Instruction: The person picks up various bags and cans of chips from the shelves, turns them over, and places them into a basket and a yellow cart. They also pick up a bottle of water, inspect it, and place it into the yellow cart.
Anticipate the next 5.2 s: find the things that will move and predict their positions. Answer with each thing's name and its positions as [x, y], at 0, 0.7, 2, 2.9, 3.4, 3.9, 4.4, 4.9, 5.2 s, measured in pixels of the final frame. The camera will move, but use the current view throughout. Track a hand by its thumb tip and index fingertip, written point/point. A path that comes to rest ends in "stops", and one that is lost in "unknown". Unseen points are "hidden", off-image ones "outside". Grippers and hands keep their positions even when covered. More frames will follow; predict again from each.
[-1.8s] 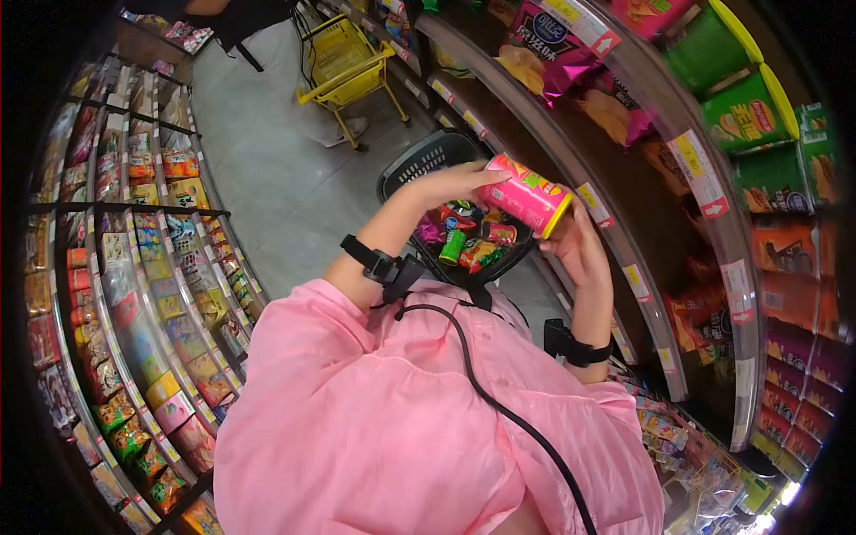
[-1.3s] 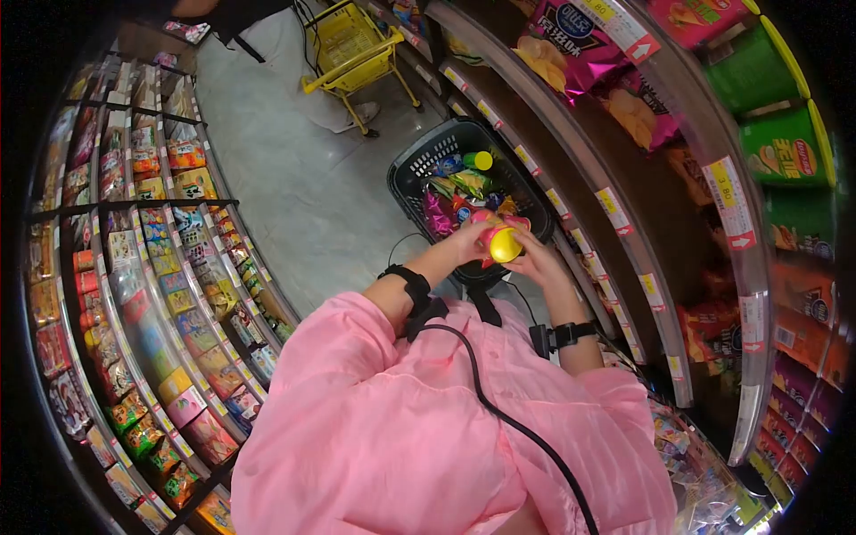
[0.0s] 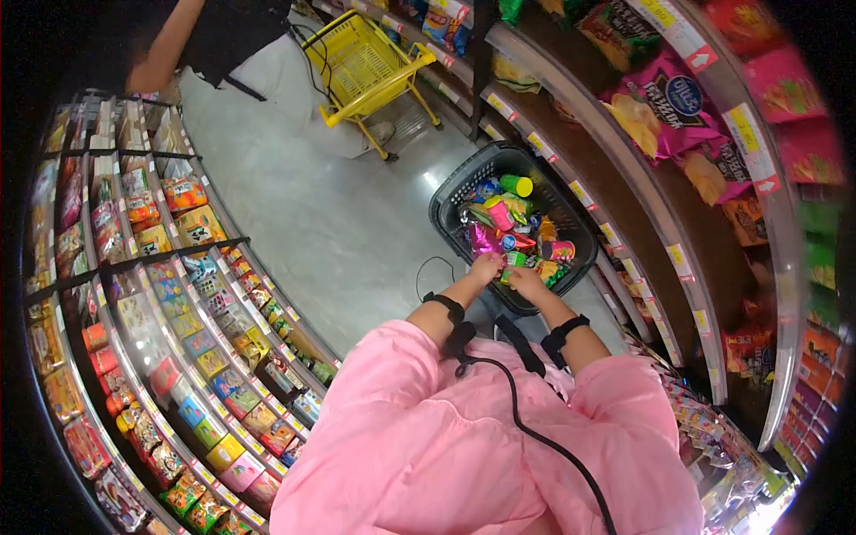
left hand: [502, 256]/[502, 259] [523, 333]/[519, 335] [273, 237]/[282, 234] [328, 187]/[334, 189] [294, 138]/[299, 142] [265, 104]/[269, 111] [252, 97]/[256, 102] [268, 68]/[276, 70] [280, 69]/[287, 70]
right hand: [508, 277]/[506, 268] [593, 378]/[590, 373] [483, 337]/[481, 334] [433, 178]/[434, 181] [387, 218]/[394, 222] [286, 148]/[295, 153] [277, 150]/[287, 155] [289, 127]/[294, 129] [305, 91]/[311, 95]

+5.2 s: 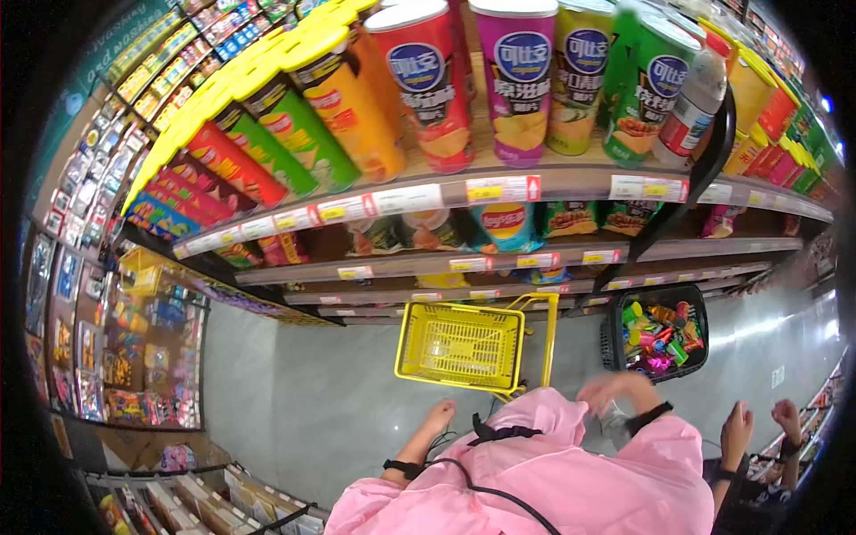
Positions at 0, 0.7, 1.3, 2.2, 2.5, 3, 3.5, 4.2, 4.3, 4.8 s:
clear water bottle with red label: [690, 104] [698, 100] [711, 176] [468, 363] [454, 380] [466, 397] [452, 389] [445, 381] stops
red bottle cap: [717, 44] [715, 44] [802, 122] [478, 369] [448, 410] [391, 461] [604, 167] [578, 169] stops
left hand: [453, 409]/[455, 404] [437, 398]/[438, 390] [436, 353]/[441, 339] [450, 395]/[439, 352] [437, 399]/[421, 362] [442, 435]/[452, 383] [444, 428]/[439, 373] unknown
right hand: [589, 405]/[579, 404] [675, 112]/[723, 113] [671, 212]/[728, 186] [475, 400]/[511, 379] [465, 373]/[498, 390] [447, 456]/[434, 424] [604, 168]/[620, 154] [597, 161]/[613, 157] [616, 156]/[628, 141] [629, 159]/[661, 134]

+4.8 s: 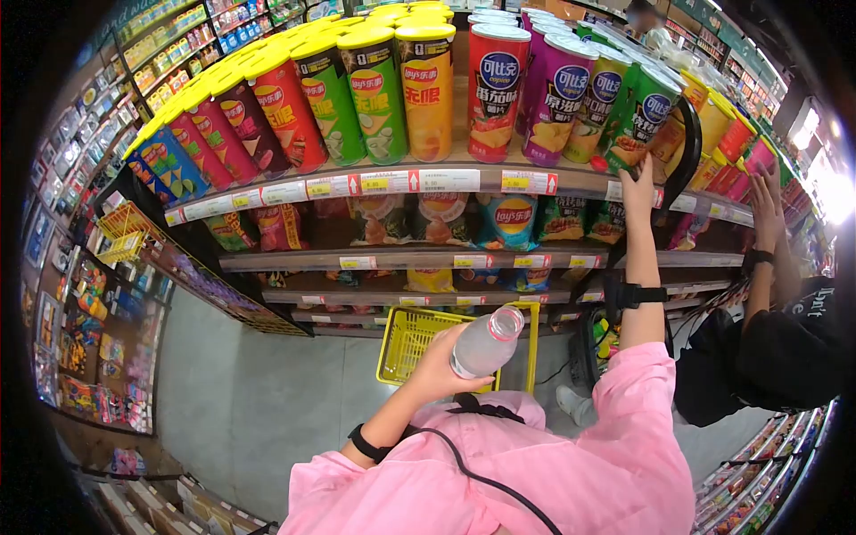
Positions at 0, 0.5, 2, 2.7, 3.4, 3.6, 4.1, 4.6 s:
clear water bottle with red label: [484, 344] [479, 333] outside outside [599, 284] [681, 198] [678, 135] [669, 132]
left hand: [489, 379]/[478, 328] [489, 370]/[470, 314] [421, 377]/[417, 331] [402, 378]/[396, 338] [430, 372]/[426, 340] [444, 365]/[439, 336] [460, 363]/[452, 343] [465, 353]/[458, 337]
right hand: [623, 168]/[646, 152] [470, 384]/[489, 300] unknown

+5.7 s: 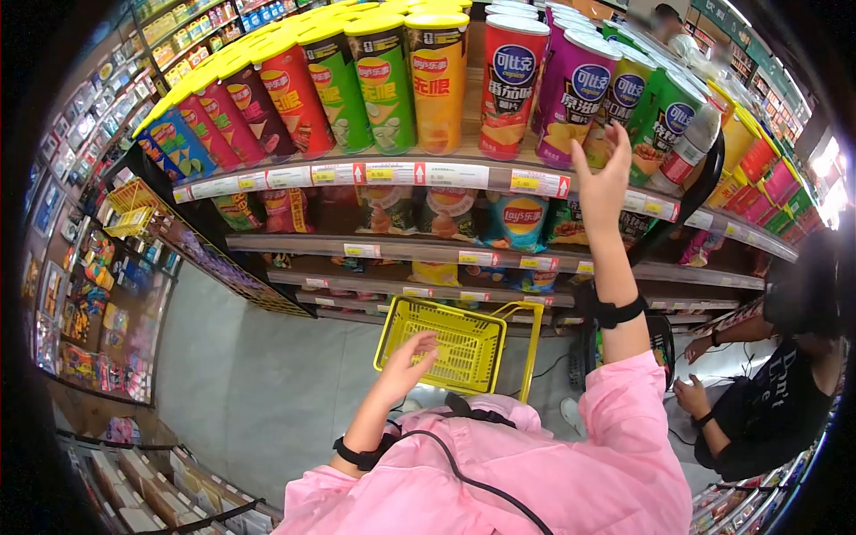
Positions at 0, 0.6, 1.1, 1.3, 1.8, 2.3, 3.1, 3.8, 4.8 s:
teal Lay's chip bag: [518, 222] [518, 222] [518, 218] [520, 218] [477, 276] [424, 311] [438, 369] [428, 356] [426, 357]
left hand: [436, 354]/[435, 336] [405, 354]/[403, 336] [405, 349]/[406, 332] [407, 347]/[409, 332] [436, 346]/[415, 310] [422, 354]/[411, 329] [420, 375]/[418, 381] [377, 424]/[380, 424] [385, 369]/[389, 370]
right hand: [578, 146]/[617, 126] [505, 196]/[515, 187] [508, 232]/[538, 213] [513, 231]/[541, 215] [482, 305]/[500, 277] [454, 343]/[461, 309] [448, 372]/[445, 375] [428, 349]/[440, 357] [443, 301]/[442, 298]

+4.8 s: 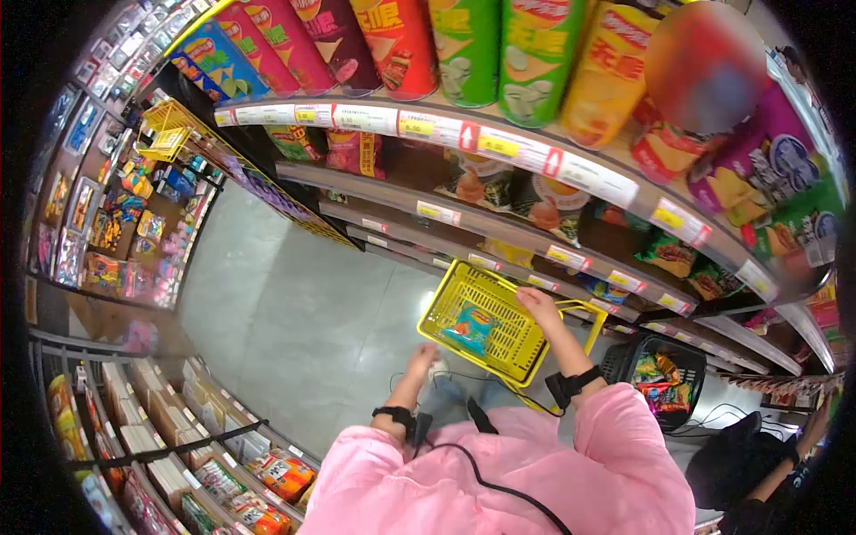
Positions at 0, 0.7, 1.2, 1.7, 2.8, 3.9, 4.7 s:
cream and green Lay's chip bag: [554, 207] [554, 207] [554, 207] [554, 207] [554, 203] [520, 332] [480, 323]
left hand: [432, 346]/[435, 345] [478, 346]/[469, 343] [453, 379]/[463, 379] [423, 359]/[429, 376] [446, 307]/[453, 297] [484, 341]/[483, 331] [407, 366]/[410, 364]
right hand: [518, 298]/[517, 290] [577, 403]/[563, 407] [568, 395]/[572, 372] [529, 411]/[518, 400] [549, 220]/[575, 201] [528, 360]/[531, 344] [476, 327]/[483, 325]

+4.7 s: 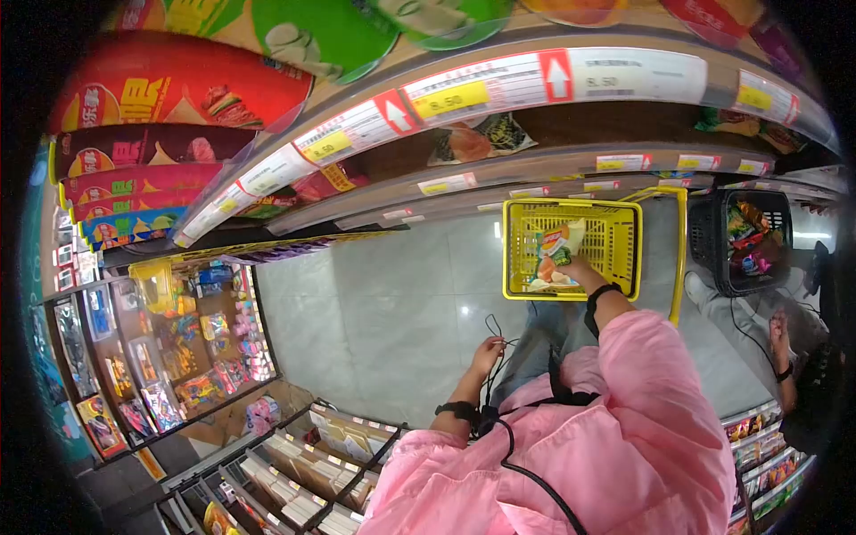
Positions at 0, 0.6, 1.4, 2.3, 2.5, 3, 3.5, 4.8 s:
cream and green Lay's chip bag: [555, 257] [540, 247] stops
cream and green Lay's chip bag: [477, 139] [477, 139] [460, 134] [602, 202] [578, 247] [590, 282] [602, 282] [621, 264]
left hand: [502, 344]/[504, 339] [467, 275]/[473, 269] [446, 155]/[443, 139] [594, 297]/[593, 280] [603, 315]/[606, 292] [576, 302]/[575, 291] [554, 294]/[561, 293] [575, 298]/[578, 294]
right hand: [554, 268]/[559, 260] [561, 253]/[564, 247] [503, 145]/[506, 141] [637, 243]/[645, 233] [626, 257]/[631, 247] [597, 273]/[607, 273] [610, 262]/[612, 257] [670, 262]/[661, 264]

